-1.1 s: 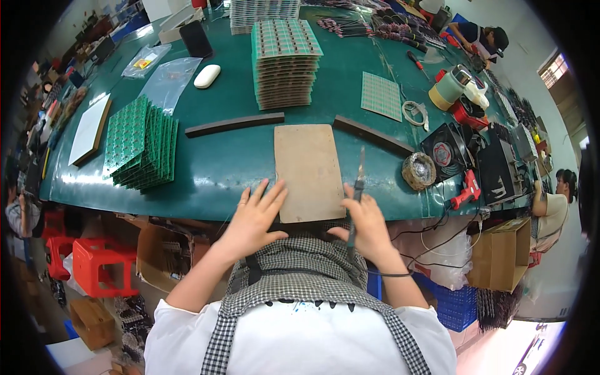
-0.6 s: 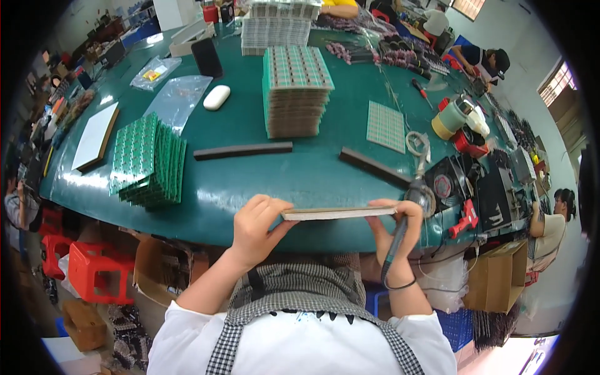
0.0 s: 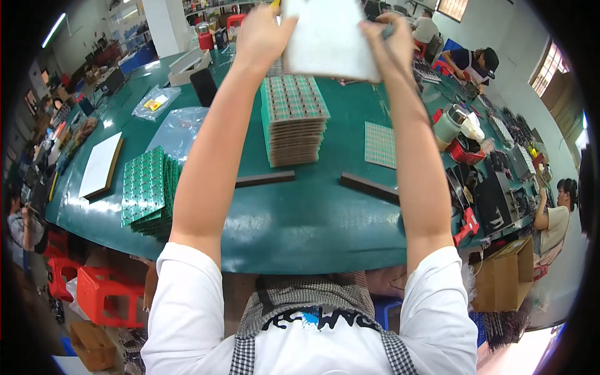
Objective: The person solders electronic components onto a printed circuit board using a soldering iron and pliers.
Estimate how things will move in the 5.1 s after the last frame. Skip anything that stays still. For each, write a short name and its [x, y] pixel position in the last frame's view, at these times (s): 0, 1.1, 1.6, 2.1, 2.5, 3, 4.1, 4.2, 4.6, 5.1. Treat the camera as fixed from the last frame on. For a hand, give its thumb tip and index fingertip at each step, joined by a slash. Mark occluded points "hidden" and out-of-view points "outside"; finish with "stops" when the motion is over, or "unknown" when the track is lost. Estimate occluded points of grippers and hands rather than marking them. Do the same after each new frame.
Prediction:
brown and white padded board: [328, 37] [299, 91] [300, 91] [340, 151] [325, 243] stops
soldering iron: [389, 31] [333, 83] [335, 82] [408, 161] [356, 221] [348, 223] [536, 233] [546, 221] [374, 174] [386, 177]
green circuit board panel: [293, 97] hidden hidden hidden [324, 232] stops
thin solder wire: hidden hidden hidden hidden hidden [247, 233] hidden hidden [278, 249] [272, 254]
left hand: [302, 17]/[286, 23] [280, 88]/[264, 87] [278, 85]/[264, 85] [289, 174]/[285, 161] [289, 237]/[287, 237] [287, 244]/[293, 238] [330, 251]/[321, 221] [329, 251]/[320, 220] [330, 259]/[321, 226] [328, 262]/[319, 226]
right hand: [362, 27]/[383, 21] [314, 87]/[328, 82] [315, 84]/[329, 79] [372, 168]/[388, 148] [356, 240]/[351, 239] [355, 244]/[346, 241] [502, 221]/[503, 199] [519, 221]/[522, 197] [366, 192]/[367, 179] [373, 187]/[378, 181]

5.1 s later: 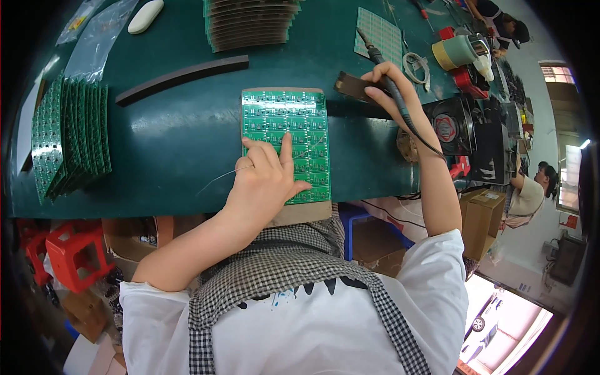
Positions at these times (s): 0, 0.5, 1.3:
soldering iron: [386, 80] [371, 105] [354, 112]
long dark bar: [375, 93] [383, 124] [375, 130]
right hand: [365, 89]/[374, 82] [355, 109]/[362, 103] [341, 113]/[346, 110]

